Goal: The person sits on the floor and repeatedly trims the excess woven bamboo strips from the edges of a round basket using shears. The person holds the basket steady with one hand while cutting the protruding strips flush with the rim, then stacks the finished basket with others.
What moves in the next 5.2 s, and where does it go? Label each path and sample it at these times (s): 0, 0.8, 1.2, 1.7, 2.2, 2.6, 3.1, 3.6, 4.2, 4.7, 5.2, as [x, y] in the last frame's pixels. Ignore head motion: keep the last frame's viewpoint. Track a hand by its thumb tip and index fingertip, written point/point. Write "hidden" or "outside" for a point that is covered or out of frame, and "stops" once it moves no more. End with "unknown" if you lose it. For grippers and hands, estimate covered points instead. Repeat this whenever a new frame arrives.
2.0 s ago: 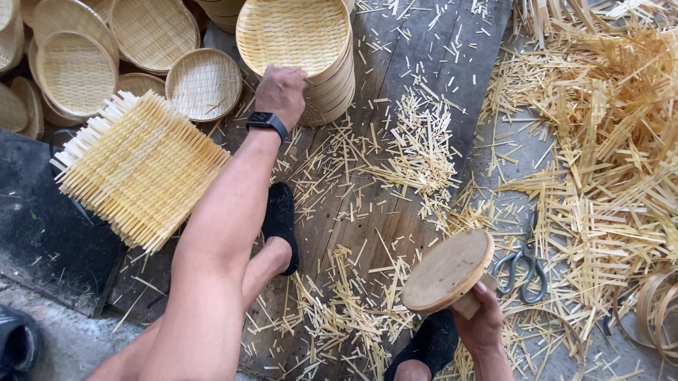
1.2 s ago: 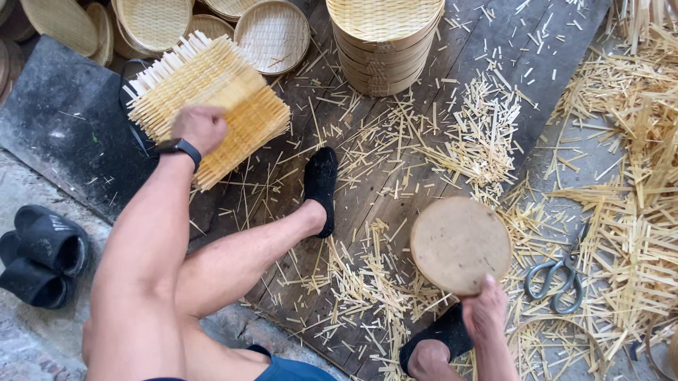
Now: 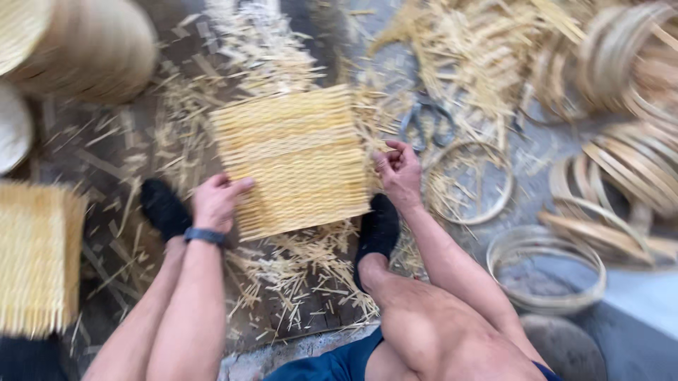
woven bamboo mat: [291, 161] [302, 183] [302, 183] [302, 183] [302, 183] [302, 183] [302, 183] [302, 183] [302, 183] [292, 173] [303, 154]
thin bamboo hoop: hidden hidden [551, 186] [384, 183] [301, 174] [301, 178] [305, 166] [307, 163] [313, 158] [308, 174] [315, 161]
left hand: [251, 184]/[243, 176] [303, 172]/[288, 150] [272, 155]/[260, 134] [217, 141]/[262, 164] [181, 134]/[207, 168] [207, 147]/[228, 160] [255, 177]/[248, 159] [261, 175]/[252, 167] [265, 172]/[256, 167] [267, 155]/[255, 146] [296, 106]/[297, 102]
right hand: [376, 161]/[390, 147] [519, 190]/[519, 185] [567, 168]/[558, 172] [530, 81]/[465, 118] [408, 91]/[392, 135] [371, 134]/[365, 137] [353, 148]/[358, 140] [358, 145]/[361, 138] [362, 145]/[365, 137] [317, 216]/[317, 145] [300, 214]/[290, 168]

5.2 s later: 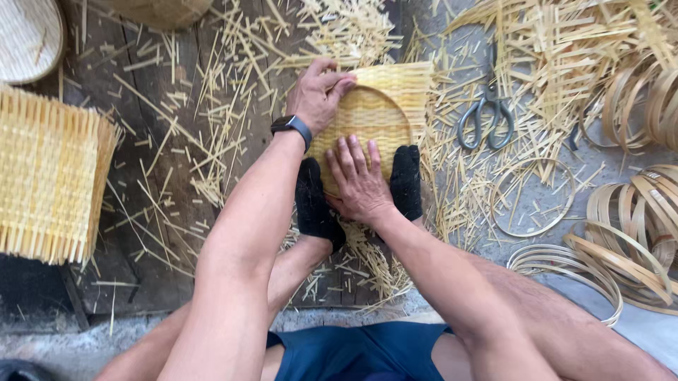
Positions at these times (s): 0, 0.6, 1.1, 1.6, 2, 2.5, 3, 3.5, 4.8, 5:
round wooden mold with handle: hidden hidden hidden hidden [360, 136] [338, 144] [351, 137] [354, 135] [357, 144] [352, 147]
woven bamboo mat: [362, 135] [356, 138] [352, 145] [354, 148] [365, 154] [343, 147] [353, 137] [355, 135] [359, 139] [355, 141]
thin bamboo hoop: [358, 143] [355, 141] [351, 148] [352, 149] [360, 152] [338, 150] [349, 141] [351, 140] [356, 146] [351, 148]
metal shears: [487, 113] [487, 113] [487, 113] [487, 113] [487, 113] [461, 130] [456, 178] [418, 140] [407, 125] [415, 131]
left hand: [354, 80]/[353, 76] [353, 78]/[338, 99] [349, 85]/[336, 101] [341, 86]/[336, 98] [344, 186]/[344, 177] [367, 142]/[305, 127] [368, 159]/[367, 129] [373, 155]/[341, 104] [365, 176]/[371, 112] [355, 181]/[375, 120]
right hand: [328, 194]/[331, 145] [371, 92]/[372, 101] [381, 88]/[380, 113] [397, 90]/[399, 91] [495, 154]/[502, 152] [454, 150]/[464, 145] [439, 183]/[454, 183] [425, 149]/[437, 143] [420, 133]/[439, 122] [428, 130]/[436, 130]

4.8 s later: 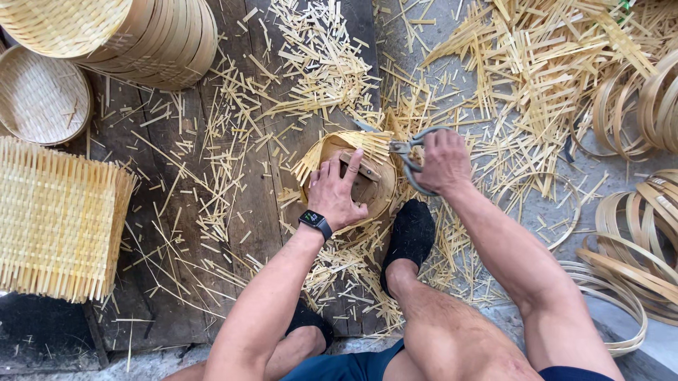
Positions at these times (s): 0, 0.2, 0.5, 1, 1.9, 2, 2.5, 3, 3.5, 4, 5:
round wooden mold with handle: [351, 178] [347, 180] [345, 181] [341, 175] [338, 173] [335, 174] [343, 175] [343, 179] [339, 181] [338, 181] [355, 167]
woven bamboo mat: [349, 176] [346, 177] [343, 178] [340, 175] [337, 172] [333, 173] [343, 174] [343, 179] [339, 181] [338, 181] [355, 167]
thin bamboo hoop: [350, 180] [346, 181] [344, 182] [340, 177] [337, 174] [333, 175] [343, 176] [343, 179] [339, 181] [338, 181] [355, 167]
metal shears: [406, 151] [416, 156] [400, 154] [404, 151] [409, 152] [402, 152] [396, 151] [404, 151] [405, 152] [401, 136] [482, 139]
left hand: [362, 207]/[360, 148] [353, 212]/[366, 154] [344, 211]/[369, 159] [363, 199]/[358, 157] [366, 197]/[356, 160] [363, 187]/[306, 156] [352, 205]/[341, 145] [338, 210]/[358, 155] [319, 204]/[365, 171] [315, 209]/[362, 179] [367, 121]/[358, 109]
right hand: [420, 159]/[438, 147] [428, 154]/[438, 153] [415, 157]/[433, 146] [417, 155]/[435, 158] [420, 157]/[433, 146] [414, 162]/[433, 143] [423, 153]/[436, 141] [421, 153]/[434, 145] [432, 156]/[436, 151] [430, 153]/[432, 149] [470, 163]/[488, 157]

